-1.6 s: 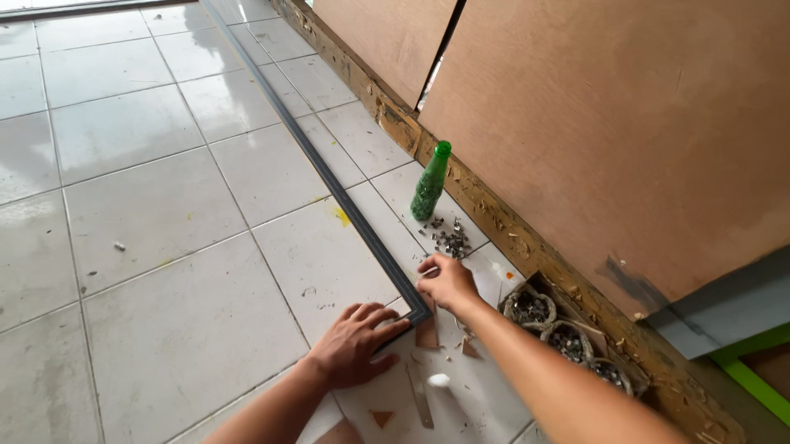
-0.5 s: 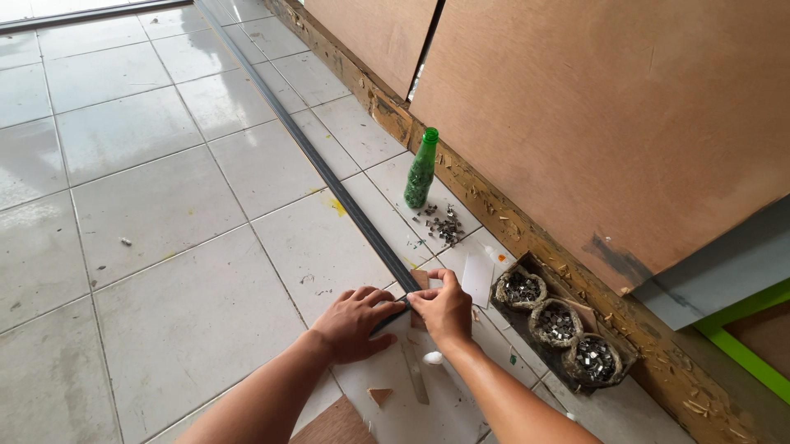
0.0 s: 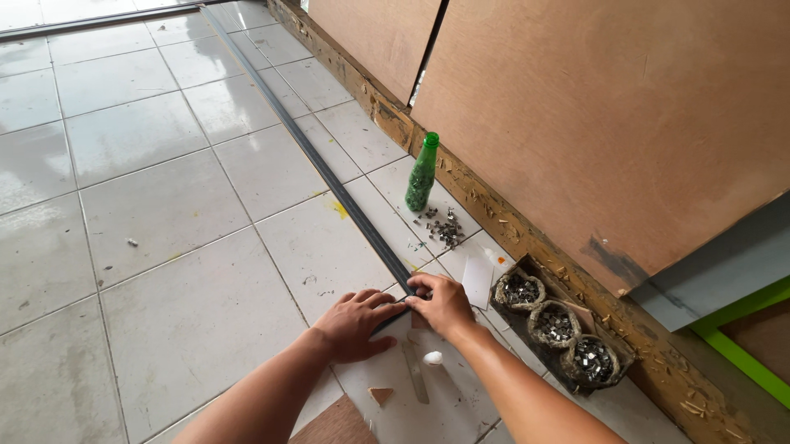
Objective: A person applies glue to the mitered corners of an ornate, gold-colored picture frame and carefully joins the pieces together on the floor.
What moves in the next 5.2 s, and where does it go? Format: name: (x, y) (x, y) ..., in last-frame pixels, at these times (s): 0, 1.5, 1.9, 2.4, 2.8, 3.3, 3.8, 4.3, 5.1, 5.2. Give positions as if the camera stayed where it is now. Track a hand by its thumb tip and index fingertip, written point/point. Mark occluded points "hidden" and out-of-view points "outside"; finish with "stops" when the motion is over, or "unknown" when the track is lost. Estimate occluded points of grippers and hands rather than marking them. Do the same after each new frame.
hammer with wooden handle: hidden hidden hidden hidden hidden outside (249, 419) (453, 280) (440, 315) (440, 310)
left hand: (394, 348)/(407, 314) (393, 343)/(407, 314) (393, 345)/(407, 313) (393, 347)/(406, 313) (358, 347)/(360, 309) outside outside (387, 345)/(398, 316) (398, 334)/(413, 302) (400, 335)/(413, 304)
right hand: (411, 307)/(412, 289) (425, 297)/(422, 293) (420, 306)/(428, 287) (416, 305)/(428, 288) (398, 268)/(409, 271) outside outside/(240, 439) (453, 299)/(449, 280) (442, 326)/(433, 290) (442, 315)/(436, 278)

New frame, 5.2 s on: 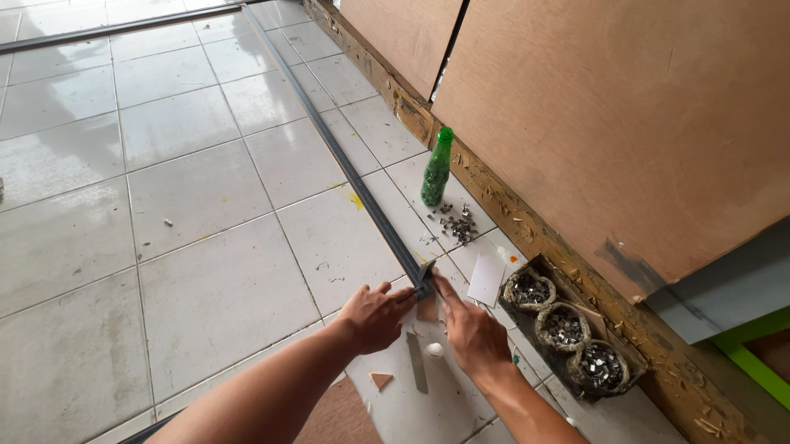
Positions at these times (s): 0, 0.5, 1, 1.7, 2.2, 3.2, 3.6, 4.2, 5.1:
hammer with wooden handle: (447, 308) (451, 307) (449, 309) (446, 309) (486, 368) (470, 383) stops
left hand: (404, 330)/(419, 300) (405, 330)/(421, 298) (406, 332)/(419, 301) (405, 331)/(420, 299) (405, 339)/(426, 304) (415, 319)/(430, 295) (421, 311)/(434, 288) (425, 296)/(433, 280) (413, 303)/(427, 281)
right hand: (447, 313)/(443, 276) (452, 319)/(453, 286) (449, 319)/(444, 284) (453, 316)/(436, 282) (479, 371)/(489, 395) (471, 246)/(467, 247) (467, 221)/(465, 222) (453, 223)/(450, 220) (445, 289)/(447, 299)

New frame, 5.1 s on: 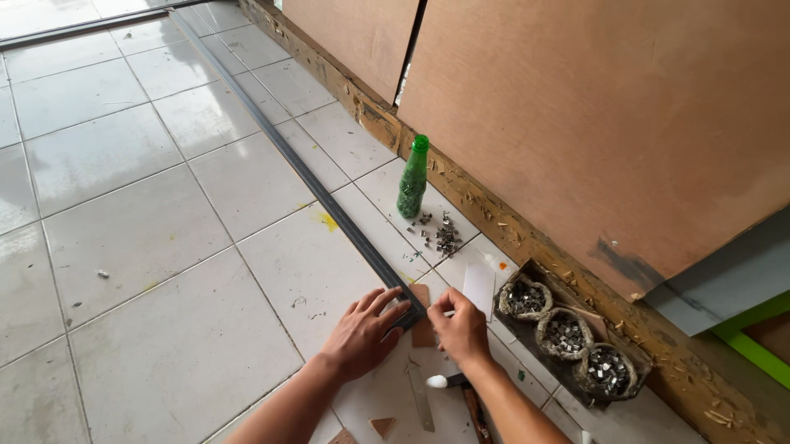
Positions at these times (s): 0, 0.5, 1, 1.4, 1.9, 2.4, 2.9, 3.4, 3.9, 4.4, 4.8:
hammer with wooden handle: (476, 412) (476, 412) (476, 412) (476, 412) (476, 412) (480, 396) (468, 333) (448, 326) (445, 327) (444, 330) (439, 336)
left hand: (403, 336)/(414, 308) (414, 320)/(417, 323) (396, 330)/(403, 327) (395, 331)/(402, 327) (410, 332)/(408, 312) (416, 323)/(419, 317) (413, 324)/(413, 305) (404, 344)/(412, 320) stops
right hand: (434, 314)/(438, 325) (420, 322)/(425, 315) (425, 326)/(426, 330) (419, 327)/(422, 329) (455, 364)/(482, 371) (464, 355)/(466, 363) (460, 335)/(468, 327) (441, 338)/(443, 302) (443, 336)/(441, 308) (443, 340)/(439, 309) (441, 342)/(432, 308)

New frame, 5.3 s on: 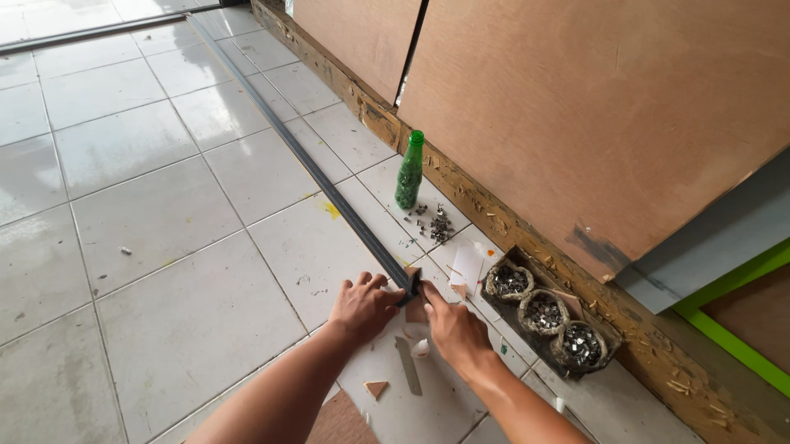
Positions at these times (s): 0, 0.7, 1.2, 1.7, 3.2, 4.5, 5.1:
hammer with wooden handle: (436, 307) (538, 330) (501, 365) (496, 386) stops
small white glue bottle: (422, 348) (422, 348) (422, 348) (422, 348) (435, 286) stops
small triangular wood piece: (375, 388) (375, 388) (375, 388) hidden (404, 304) stops
left hand: (404, 313)/(410, 297) (374, 329)/(384, 314) (402, 359)/(411, 337) (403, 361)/(407, 374) (405, 340)/(414, 313) (405, 349)/(413, 310) (404, 350)/(413, 310)
right hand: (432, 314)/(428, 282) (502, 340)/(531, 348) (478, 387)/(489, 366) (454, 346)/(450, 334) (431, 299)/(433, 301) (434, 303)/(454, 310) (432, 298)/(452, 308)

